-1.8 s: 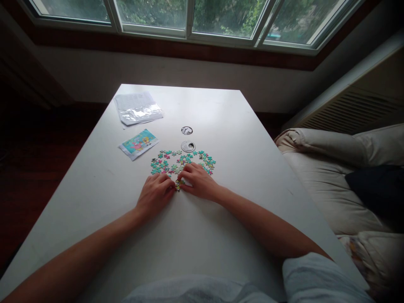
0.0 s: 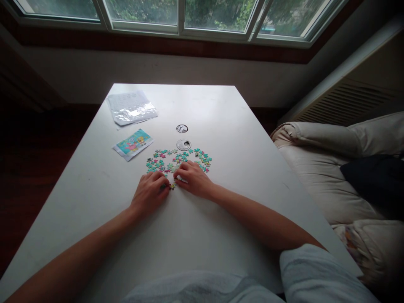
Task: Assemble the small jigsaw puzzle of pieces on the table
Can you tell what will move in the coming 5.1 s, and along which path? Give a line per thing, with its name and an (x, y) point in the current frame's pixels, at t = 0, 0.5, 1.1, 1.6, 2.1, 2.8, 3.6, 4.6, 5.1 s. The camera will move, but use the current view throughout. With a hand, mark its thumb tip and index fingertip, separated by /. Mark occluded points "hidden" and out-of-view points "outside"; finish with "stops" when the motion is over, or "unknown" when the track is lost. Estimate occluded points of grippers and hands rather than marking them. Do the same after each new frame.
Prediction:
yellow-green puzzle piece: hidden hidden hidden hidden hidden hidden (197, 159) (185, 172) (175, 178)
left hand: (167, 186)/(169, 187) (168, 186)/(170, 186) (173, 194)/(178, 190) (173, 196)/(180, 190) (175, 197)/(182, 188) (175, 199)/(181, 192) (176, 200)/(183, 187) (172, 190)/(177, 187) (171, 181)/(172, 180)
right hand: (176, 181)/(175, 179) (204, 157)/(202, 157) (205, 162)/(204, 160) (205, 162)/(204, 161) (203, 162)/(200, 160) (200, 162)/(198, 160) (201, 160)/(196, 159) (189, 171)/(186, 171) (177, 179)/(178, 179)

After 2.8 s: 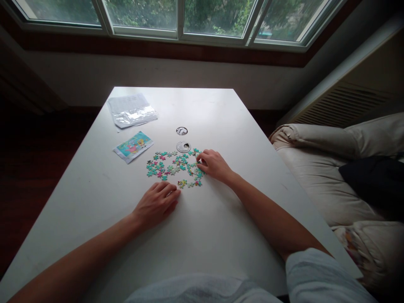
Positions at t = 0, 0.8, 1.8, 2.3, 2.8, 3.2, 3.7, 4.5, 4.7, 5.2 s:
yellow-green puzzle piece: hidden (197, 161) (185, 174) (175, 180) (173, 183) (174, 183) (175, 184) stops
left hand: (175, 201)/(181, 194) (176, 202)/(183, 189) (172, 192)/(177, 189) (171, 183)/(172, 182) (169, 183)/(170, 183) (169, 182)/(171, 184) (170, 183)/(171, 185) (172, 191)/(177, 189) (172, 191)/(177, 188) (171, 192)/(178, 184)
right hand: (199, 164)/(198, 162) (200, 162)/(196, 161) (189, 173)/(186, 174) (177, 182)/(178, 181) (183, 184)/(183, 180) (180, 186)/(181, 182) (178, 187)/(180, 182) (186, 173)/(186, 173) stops

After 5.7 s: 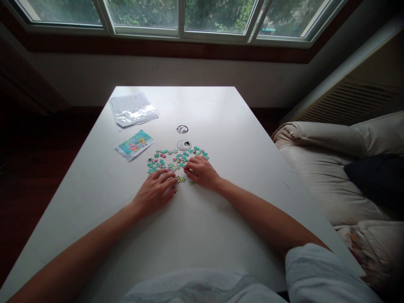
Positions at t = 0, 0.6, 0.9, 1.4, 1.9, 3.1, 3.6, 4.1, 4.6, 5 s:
yellow puzzle piece with dark and red markings: (175, 190) (175, 190) (173, 190) (177, 181) (174, 182) (175, 194) (178, 187) (177, 190) stops
left hand: (173, 190)/(179, 182) (165, 179)/(168, 178) (165, 178)/(168, 178) (168, 181)/(170, 180) (168, 182)/(172, 181) (169, 183)/(174, 182) (168, 184)/(172, 182) (169, 185)/(175, 184) (169, 186)/(175, 184) (171, 189)/(178, 187)
right hand: (185, 171)/(186, 173) (177, 187)/(179, 183) (175, 191)/(177, 187) (178, 184)/(178, 181) (176, 184)/(178, 181) (178, 195)/(177, 191) (183, 188)/(183, 185) (184, 189)/(183, 187) (185, 174)/(186, 176) (204, 151)/(203, 153)

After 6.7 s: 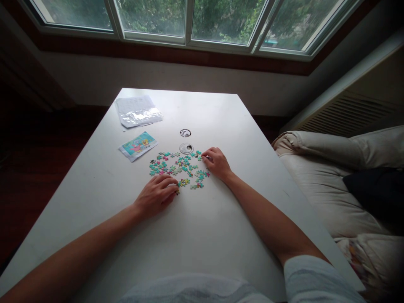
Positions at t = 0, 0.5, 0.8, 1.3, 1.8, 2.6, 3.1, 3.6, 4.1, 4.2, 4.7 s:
left hand: (174, 194)/(180, 191) (165, 180)/(168, 181) (154, 170)/(156, 169) (162, 178)/(161, 163) (162, 178)/(161, 162) (163, 179)/(165, 167) (165, 183)/(171, 178) (170, 192)/(178, 184) (175, 200)/(183, 192) (174, 197)/(182, 192) (173, 194)/(179, 191)
right hand: (204, 157)/(202, 158) (205, 156)/(203, 157) (210, 153)/(208, 154) (211, 160)/(207, 154) (200, 176)/(198, 154) (201, 172)/(197, 158) (201, 170)/(198, 157) (200, 170)/(196, 159) (195, 174)/(190, 168) (197, 173)/(191, 171) (196, 177)/(194, 173)

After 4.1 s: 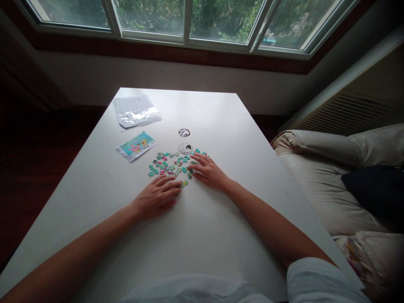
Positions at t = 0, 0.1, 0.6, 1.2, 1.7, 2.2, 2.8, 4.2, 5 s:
left hand: (174, 200)/(182, 193) (173, 198)/(181, 193) (172, 194)/(178, 191) (171, 193)/(177, 190) (169, 191)/(177, 188) (169, 190)/(177, 184) (169, 188)/(175, 183) (172, 190)/(181, 183) (172, 190)/(180, 182)
right hand: (195, 174)/(189, 168) (196, 173)/(190, 171) (195, 177)/(193, 173) (195, 175)/(191, 172) (192, 183)/(187, 184) (190, 188)/(188, 184) (185, 189)/(184, 187) (182, 190)/(182, 184) (184, 188)/(183, 188)

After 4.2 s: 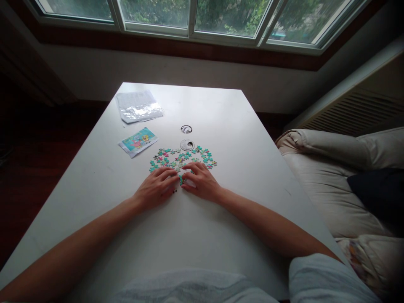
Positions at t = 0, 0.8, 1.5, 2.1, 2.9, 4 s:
yellow puzzle piece with dark and red markings: (175, 190) (175, 190) (173, 189) (176, 206) (186, 178) (184, 179)
left hand: (173, 186)/(182, 179) (173, 187)/(181, 179) (164, 175)/(172, 173) (167, 178)/(173, 176) (172, 192)/(182, 184) (174, 192)/(183, 185)
right hand: (183, 186)/(183, 181) (185, 185)/(184, 184) (176, 193)/(176, 188) (180, 210)/(180, 204) (188, 179)/(187, 179) (186, 180)/(187, 180)

